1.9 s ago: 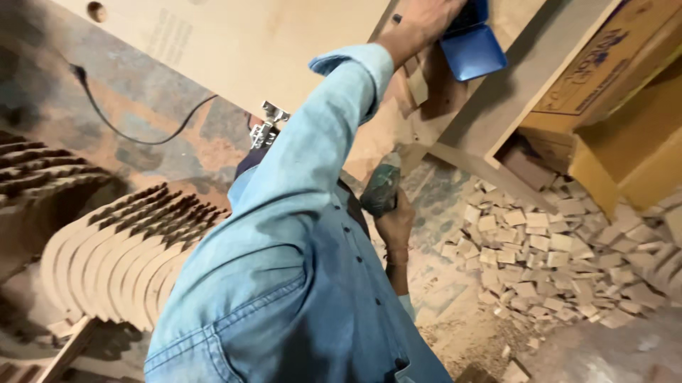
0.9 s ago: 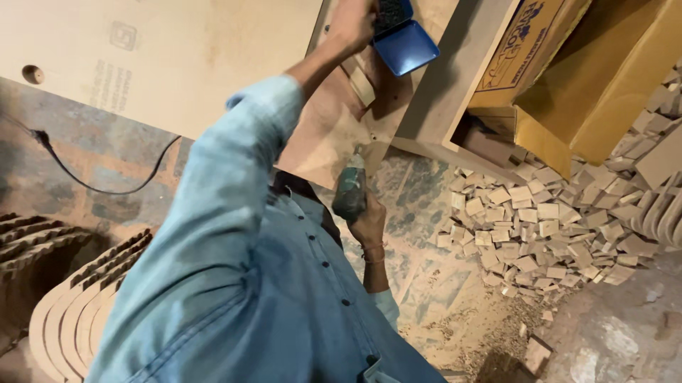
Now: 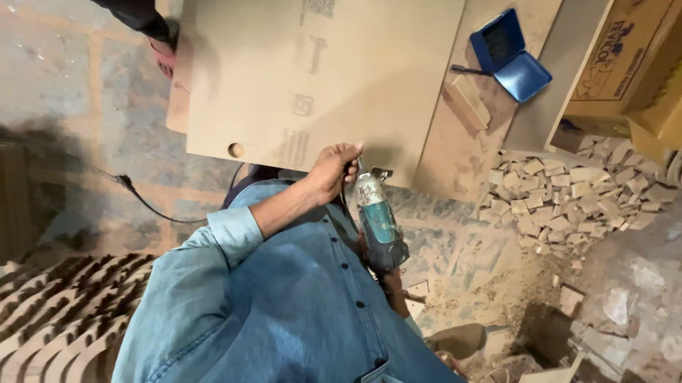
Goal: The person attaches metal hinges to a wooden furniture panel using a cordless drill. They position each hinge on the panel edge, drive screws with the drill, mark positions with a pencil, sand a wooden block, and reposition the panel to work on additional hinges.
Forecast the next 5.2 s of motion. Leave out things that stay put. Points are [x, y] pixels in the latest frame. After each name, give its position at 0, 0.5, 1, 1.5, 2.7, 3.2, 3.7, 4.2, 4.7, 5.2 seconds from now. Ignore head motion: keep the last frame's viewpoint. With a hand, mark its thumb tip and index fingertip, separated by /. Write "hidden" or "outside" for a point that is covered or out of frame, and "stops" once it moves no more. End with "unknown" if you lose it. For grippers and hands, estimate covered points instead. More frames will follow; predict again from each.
teal cordless drill: [378, 220] [353, 216] [362, 226] [348, 242] [366, 225] [350, 205] [333, 198] [322, 200] [317, 201] [324, 202]
metal cabinet hinge: hidden hidden hidden [334, 45] [241, 165] [255, 155] [269, 159] stops
small black screw: hidden [347, 149] [370, 134] [367, 157] [336, 160] [304, 142] [287, 132] [277, 151] [273, 157] [278, 159]
left hand: [360, 144]/[354, 157] [346, 136]/[352, 149] unknown
right hand: [359, 235]/[361, 229] [339, 222]/[350, 213] [340, 235]/[352, 227] [330, 246]/[341, 240] [359, 240]/[363, 231] [345, 223]/[346, 216] [342, 191]/[336, 195] [320, 217]/[323, 196] [316, 225]/[321, 198] [325, 227]/[325, 199]

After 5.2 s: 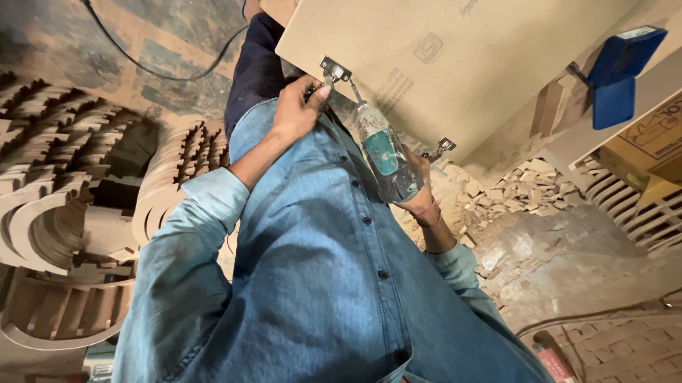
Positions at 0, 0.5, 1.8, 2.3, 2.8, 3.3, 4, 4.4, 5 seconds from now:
teal cordless drill: [384, 153] [382, 151] [381, 139] [384, 135] [378, 128] [375, 160] [405, 201] [401, 227] [420, 215]
left hand: [326, 90]/[322, 92] [328, 88]/[323, 90] [327, 88]/[321, 90] [331, 90]/[325, 88] [330, 90]/[323, 89] [319, 84]/[311, 76] unknown
right hand: [376, 180]/[387, 150] [379, 183]/[398, 144] [377, 171]/[389, 143] [382, 164]/[400, 125] [379, 161]/[395, 115] [380, 186]/[396, 148] [396, 216]/[407, 209] [390, 237]/[398, 231] [402, 225]/[415, 216]

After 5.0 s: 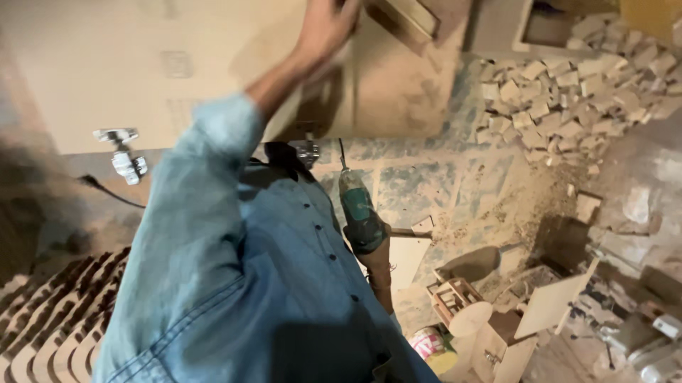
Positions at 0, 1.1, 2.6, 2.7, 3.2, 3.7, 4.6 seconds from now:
teal cordless drill: [359, 210] [178, 188] [91, 150] [92, 149] [75, 145] [89, 151] [417, 124]
left hand: [339, 20]/[341, 9] [159, 139]/[167, 138] [83, 180]/[66, 153] [84, 176]/[69, 151] [75, 174]/[60, 145] [82, 181]/[70, 161] [312, 219]/[311, 209]
right hand: [343, 230]/[354, 213] [177, 208]/[174, 183] [164, 194]/[152, 165] [162, 189]/[151, 164] [138, 184]/[130, 165] [166, 188]/[170, 174] [408, 143]/[422, 127]

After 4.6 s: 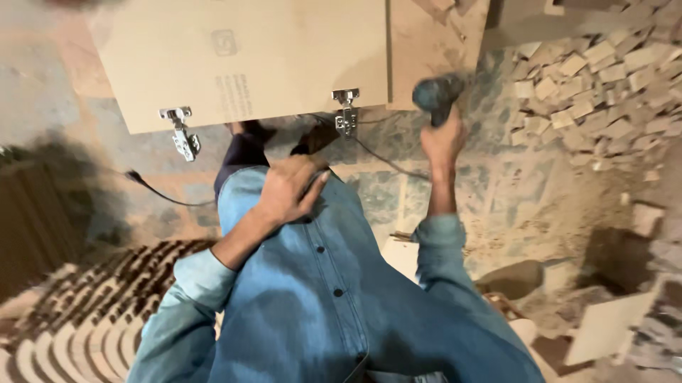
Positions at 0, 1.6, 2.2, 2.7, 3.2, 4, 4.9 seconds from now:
teal cordless drill: [437, 96] hidden hidden hidden hidden hidden [417, 66]
plain wooden panel: hidden [400, 274] [398, 265] [419, 279] [405, 274] [462, 295] [264, 241]
left hand: [324, 177]/[323, 167] [384, 283]/[390, 279] unknown
right hand: [428, 116]/[443, 100] [393, 239]/[394, 246] [389, 225]/[401, 242] [402, 255]/[414, 269] [375, 285]/[372, 290] [443, 289]/[438, 288] [342, 253]/[320, 239]

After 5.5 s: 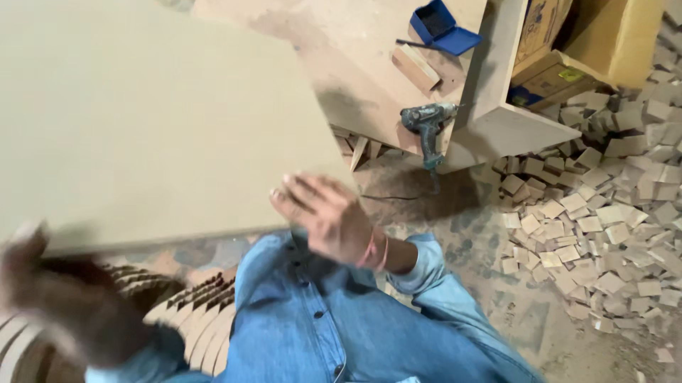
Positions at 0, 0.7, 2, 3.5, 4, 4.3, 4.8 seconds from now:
plain wooden panel: [149, 128] [277, 86] [277, 43] [288, 17] stops
wooden block: [417, 68] [417, 68] [410, 44] [338, 139] [336, 143] [344, 140] [243, 109]
black pencil: [413, 45] [413, 45] hidden [397, 81] [351, 111] [372, 107] [341, 70]
left hand: [63, 245]/[59, 252] [217, 159]/[214, 154] [239, 143]/[244, 152] [338, 138]/[333, 145] [348, 145]/[340, 152] [348, 142]/[337, 152] [240, 107]/[229, 116]
right hand: [308, 206]/[276, 188] [336, 181]/[319, 163] [418, 37]/[421, 34] [403, 73]/[405, 75] [348, 119]/[346, 119] [372, 111]/[367, 112] [341, 73]/[332, 73]

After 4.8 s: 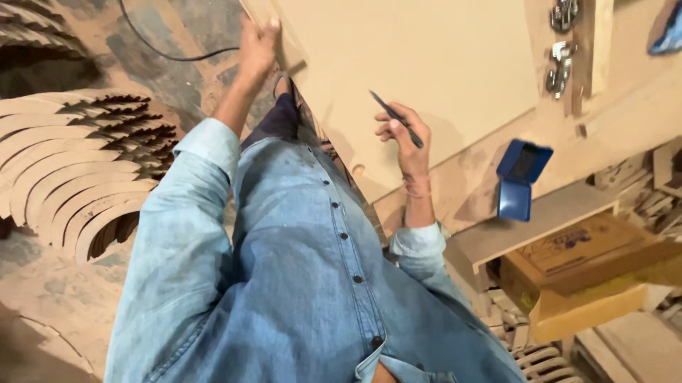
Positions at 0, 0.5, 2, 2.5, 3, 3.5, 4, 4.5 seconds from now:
metal cabinet hinge: [558, 69] [558, 69] hidden hidden [512, 8] [321, 99] [317, 163] [325, 155]
wooden block: [277, 34] [281, 46] [455, 164] [454, 169] [453, 174] stops
black pencil: [396, 118] [302, 19] [454, 178] [465, 163] [478, 145] [478, 145] hidden hidden
left hand: [280, 16]/[263, 4] [294, 50]/[280, 43] [340, 178]/[350, 163] [334, 134]/[344, 114] [335, 91]/[342, 80] [319, 109]/[326, 107] [300, 166]/[302, 161] [314, 146]/[309, 150]
right hand: [393, 119]/[389, 104] [292, 17]/[289, 10] [433, 168]/[467, 162] [495, 63]/[531, 48] [488, 15]/[510, 11] [395, 129]/[414, 120] unknown

